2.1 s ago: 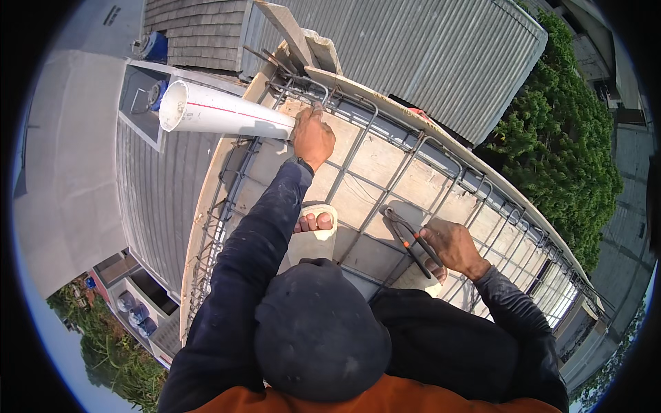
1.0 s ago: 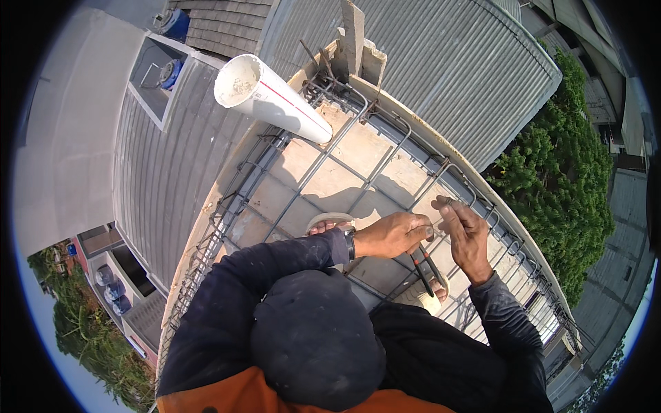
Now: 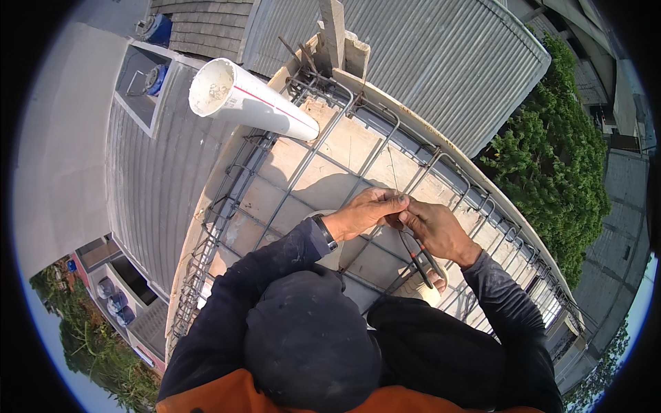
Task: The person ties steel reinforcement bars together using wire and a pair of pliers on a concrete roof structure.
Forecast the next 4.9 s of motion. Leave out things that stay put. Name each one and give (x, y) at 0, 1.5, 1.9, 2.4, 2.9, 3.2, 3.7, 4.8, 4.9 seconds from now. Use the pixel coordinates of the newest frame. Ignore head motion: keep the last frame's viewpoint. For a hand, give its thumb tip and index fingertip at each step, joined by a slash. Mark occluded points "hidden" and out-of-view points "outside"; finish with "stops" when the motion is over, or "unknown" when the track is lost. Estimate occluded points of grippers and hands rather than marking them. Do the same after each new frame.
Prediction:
small coil of tie wire: (399, 206) (386, 156) (372, 142) (360, 121) (358, 113) (357, 113) (355, 114) (350, 127) (347, 128)
left hand: (405, 199)/(408, 209) (337, 117)/(335, 111) (338, 116)/(334, 111) (334, 109)/(339, 110) (329, 106)/(337, 106) (330, 107)/(335, 107) stops
right hand: (402, 217)/(399, 214) (385, 141)/(385, 143) (371, 130)/(372, 130) (360, 119)/(363, 123) (363, 117)/(366, 117) (364, 114)/(371, 116) (361, 117)/(367, 115) (350, 119)/(349, 125) (349, 118)/(347, 127)

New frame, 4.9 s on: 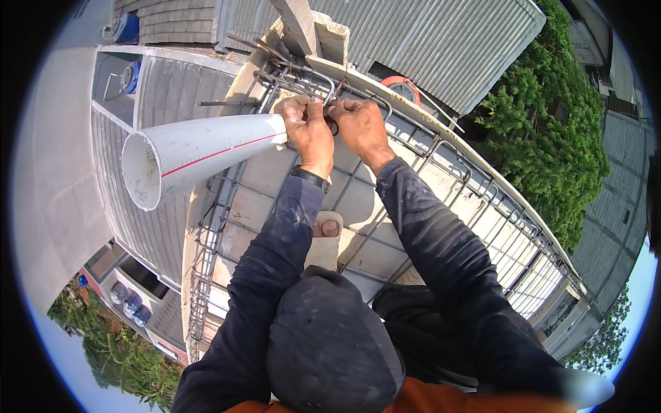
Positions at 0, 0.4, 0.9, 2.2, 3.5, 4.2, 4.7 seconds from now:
pliers with black and orange handles: (412, 242) (412, 242) (412, 242) hidden (368, 154) (368, 131) (361, 123)
small coil of tie wire: (330, 123) (323, 122) (315, 125) (317, 114) (323, 114) stops
left hand: (315, 99)/(309, 98) (296, 100)/(314, 99) (338, 131)/(317, 119) (287, 178)/(280, 161) (358, 122)/(375, 128) (358, 102)/(371, 107) (349, 97)/(368, 105)
right hand: (333, 108)/(331, 116) (319, 95)/(337, 108) (332, 97)/(336, 107) (339, 90)/(331, 100) (396, 163)/(404, 160) (376, 138)/(389, 117) (401, 151)/(394, 114)

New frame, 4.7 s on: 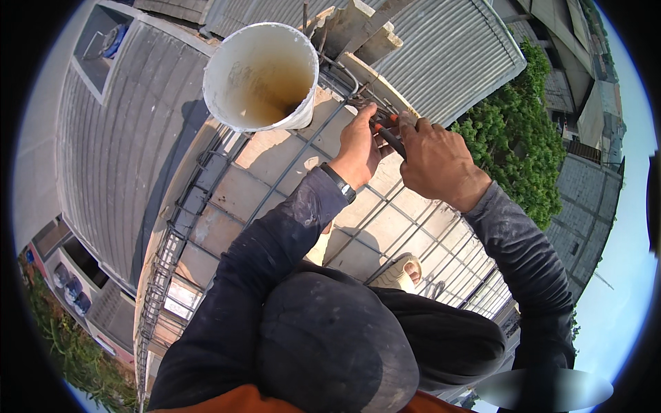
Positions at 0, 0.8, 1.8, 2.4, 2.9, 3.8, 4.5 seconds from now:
pliers with black and orange handles: (385, 126) (392, 130) (382, 127) (395, 130) (392, 117) (390, 256) (390, 256)
small coil of tie wire: (356, 102) (356, 102) (356, 102) (356, 102) (375, 145) (398, 207) (399, 219)
left hand: (369, 102)/(381, 113) (383, 109)/(391, 115) (375, 94)/(388, 105) (389, 113)/(396, 116) (368, 92)/(355, 93) (378, 198)/(385, 194) (381, 223)/(379, 219)
right hand: (412, 158)/(408, 125) (397, 169)/(413, 127) (393, 147)/(405, 141) (406, 162)/(419, 133) (410, 143)/(415, 129) (404, 217)/(391, 207) (409, 202)/(405, 197)

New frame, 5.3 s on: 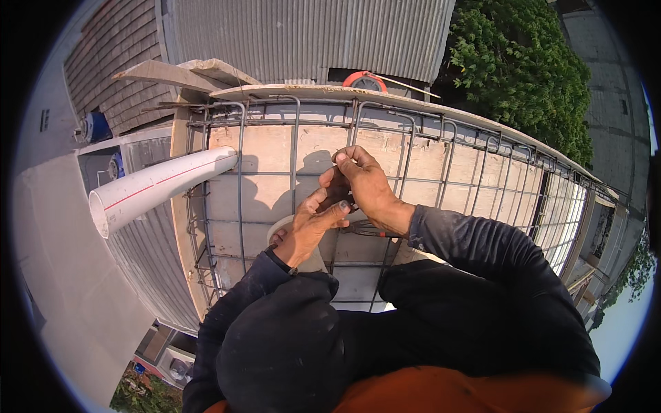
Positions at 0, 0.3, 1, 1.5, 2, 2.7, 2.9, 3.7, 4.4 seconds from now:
small coil of tie wire: (340, 188) (330, 198) (319, 128) (316, 116) (314, 118) (309, 132) (302, 135) (291, 123) (293, 122)
left hand: (346, 201)/(347, 190) (359, 244)/(352, 235) (289, 134)/(295, 139) (290, 130)/(293, 125) (297, 124)/(300, 127) (297, 126)/(304, 127) (292, 127)/(301, 126) (279, 108)/(285, 119) (281, 124)/(288, 114)
right hand: (340, 153)/(334, 163) (319, 160)/(315, 168) (331, 132)/(328, 131) (322, 114)/(318, 110) (318, 113)/(323, 109) (305, 125)/(307, 127) (295, 124)/(310, 126) (306, 122)/(315, 114) (309, 112)/(305, 135)

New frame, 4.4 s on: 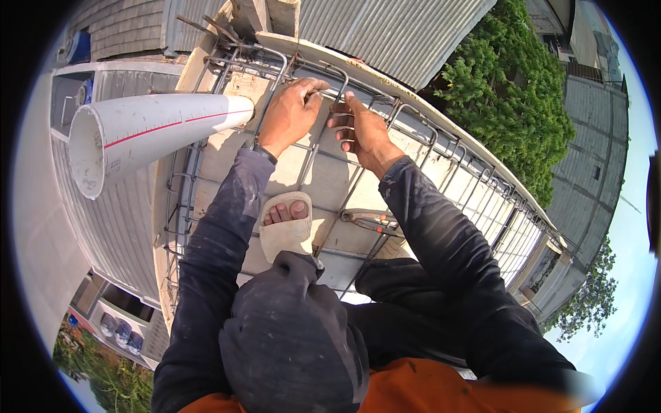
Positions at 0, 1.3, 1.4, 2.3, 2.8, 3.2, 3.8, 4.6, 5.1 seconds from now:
pliers with black and orange handles: (380, 223) (376, 120) (376, 117) (375, 111) (400, 116) (407, 137) (393, 112) (398, 157) (387, 216)
small coil of tie wire: (322, 96) (350, 125) (351, 123) hidden hidden hidden hidden (345, 171) (378, 176)
left hand: (316, 94)/(323, 86) (356, 118)/(368, 127) (357, 115)/(371, 124) (360, 142)/(346, 100) (388, 114)/(396, 95) (397, 123)/(410, 94) (385, 126)/(383, 87) (346, 148)/(347, 150) (383, 178)/(381, 175)
right hand: (349, 93)/(333, 114) (401, 119)/(402, 105) (396, 117)/(397, 102) (393, 132)/(409, 124) (406, 134)/(415, 99) (403, 131)/(411, 149) (430, 144)/(435, 130) (413, 190)/(416, 189) (385, 192)/(382, 179)

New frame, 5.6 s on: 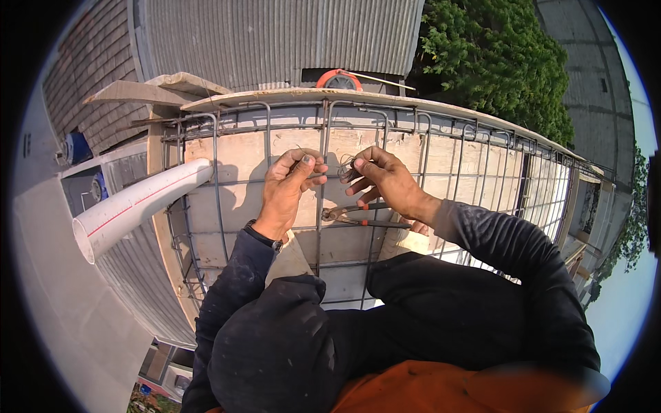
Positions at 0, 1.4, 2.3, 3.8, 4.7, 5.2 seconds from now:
small coil of tie wire: (347, 168) (360, 165) (361, 169) (330, 148) (334, 132) (331, 124)
left hand: (308, 157)/(315, 155) (311, 142)/(313, 131) (315, 124)/(316, 123) (327, 148)/(324, 137) (319, 133)/(325, 126) (322, 125)/(318, 120)
right hand: (356, 160)/(352, 171) (359, 160)/(357, 165) (354, 153)/(349, 156) (329, 130)/(339, 136) (338, 137)/(343, 135) (334, 136)/(346, 130)

